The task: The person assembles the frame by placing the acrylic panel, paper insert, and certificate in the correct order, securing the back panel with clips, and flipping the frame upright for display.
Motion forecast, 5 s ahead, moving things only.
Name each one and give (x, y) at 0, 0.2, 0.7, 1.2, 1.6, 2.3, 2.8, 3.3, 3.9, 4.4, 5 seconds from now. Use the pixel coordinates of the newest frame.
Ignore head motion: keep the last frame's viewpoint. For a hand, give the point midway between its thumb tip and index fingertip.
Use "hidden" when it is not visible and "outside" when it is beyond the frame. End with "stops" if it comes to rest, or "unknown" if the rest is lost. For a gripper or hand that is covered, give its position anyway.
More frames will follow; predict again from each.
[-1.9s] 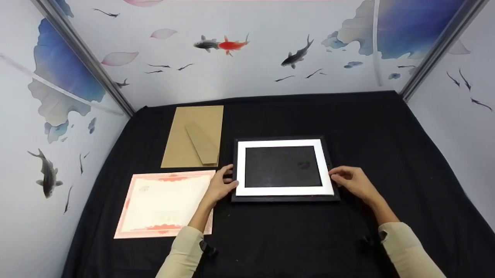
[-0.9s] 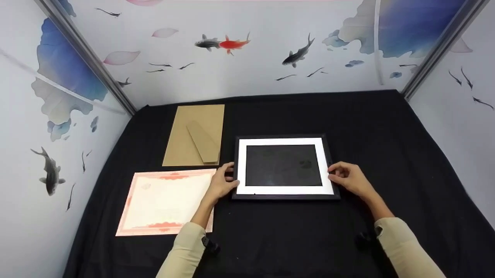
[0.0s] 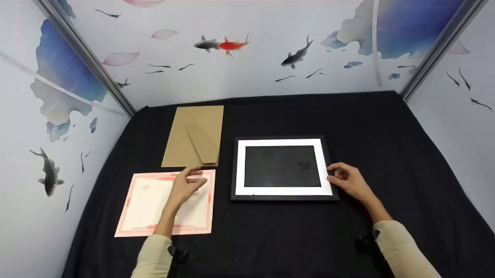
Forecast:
red-bordered certificate: (166, 203) (166, 203) (166, 203) (166, 203) (166, 203) (167, 204) (166, 203) (159, 196) (164, 173) (200, 160) (225, 158)
left hand: (208, 174) (195, 177) (166, 185) (144, 195) (136, 205) (135, 210) (130, 208) (120, 202) (124, 184) (161, 172) (187, 171)

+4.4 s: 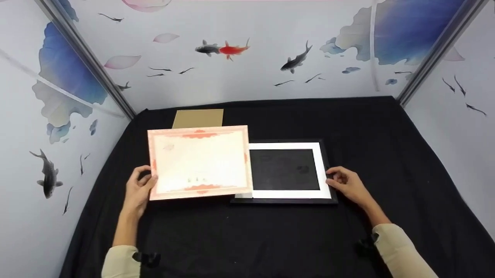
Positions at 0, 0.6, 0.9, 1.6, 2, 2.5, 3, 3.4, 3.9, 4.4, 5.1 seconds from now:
red-bordered certificate: (200, 162) (225, 161) (233, 157) (268, 157) (271, 157) (285, 157) (290, 160) stops
left hand: (160, 174) (186, 174) (195, 169) (227, 163) (228, 163) (230, 163) (243, 155) stops
right hand: (330, 177) (330, 177) (330, 171) (312, 155) (316, 154) (331, 152) (336, 155) stops

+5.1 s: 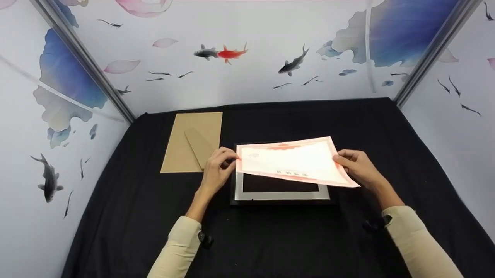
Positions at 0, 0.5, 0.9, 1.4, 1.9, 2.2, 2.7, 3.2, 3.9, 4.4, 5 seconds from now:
red-bordered certificate: (291, 161) (292, 153) (281, 154) (275, 159) (281, 140) (279, 149) (278, 163) (282, 176) (280, 172) stops
left hand: (244, 160) (241, 155) (237, 153) (236, 152) (235, 155) (234, 159) (235, 168) (239, 177) (239, 173) (241, 170) (237, 178)
right hand: (335, 159) (342, 158) (350, 157) (350, 161) (343, 158) (333, 159) (327, 167) (326, 176) (326, 173) (326, 173) (330, 179)

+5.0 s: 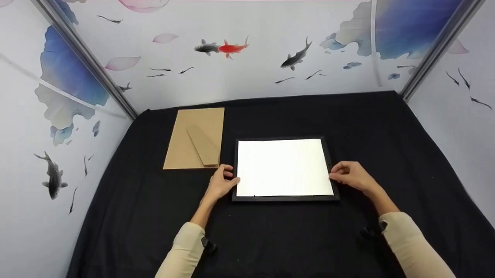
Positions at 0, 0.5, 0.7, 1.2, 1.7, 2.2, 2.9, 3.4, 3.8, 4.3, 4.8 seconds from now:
left hand: (240, 174) (240, 179) (241, 179) (243, 163) (245, 161) (245, 177) (247, 191) (241, 184) (240, 185) (242, 183) (227, 171)

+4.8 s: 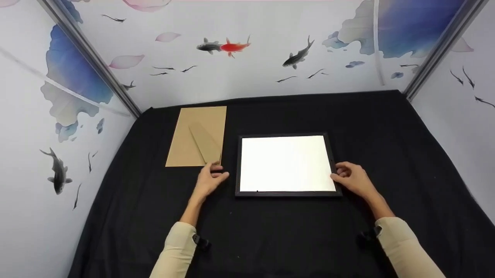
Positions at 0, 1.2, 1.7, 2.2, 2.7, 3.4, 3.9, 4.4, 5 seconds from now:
brown back panel with stand: (197, 136) (197, 136) (196, 127) (196, 97) (201, 87) (255, 95) (261, 100) (268, 102) (283, 115)
left hand: (228, 169) (211, 160) (209, 157) (196, 151) (198, 146) (231, 149) stops
right hand: (336, 172) (334, 172) (335, 172) (335, 172) (336, 171) (327, 126) (321, 120) (320, 121) (333, 133)

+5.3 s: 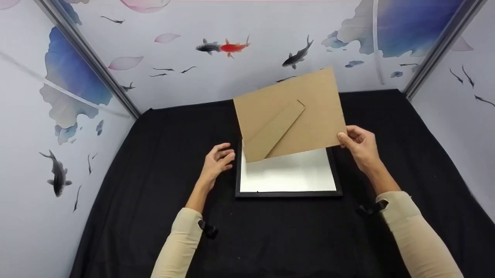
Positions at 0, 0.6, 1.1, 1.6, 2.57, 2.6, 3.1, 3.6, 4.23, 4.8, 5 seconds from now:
brown back panel with stand: (291, 115) (288, 133) (284, 143) (285, 156) (287, 167) (287, 167) (286, 164) stops
left hand: (235, 150) (247, 151) (245, 157) (245, 168) (245, 180) (245, 179) (245, 175) stops
right hand: (340, 135) (336, 152) (332, 161) (335, 171) (338, 182) (337, 182) (336, 179) stops

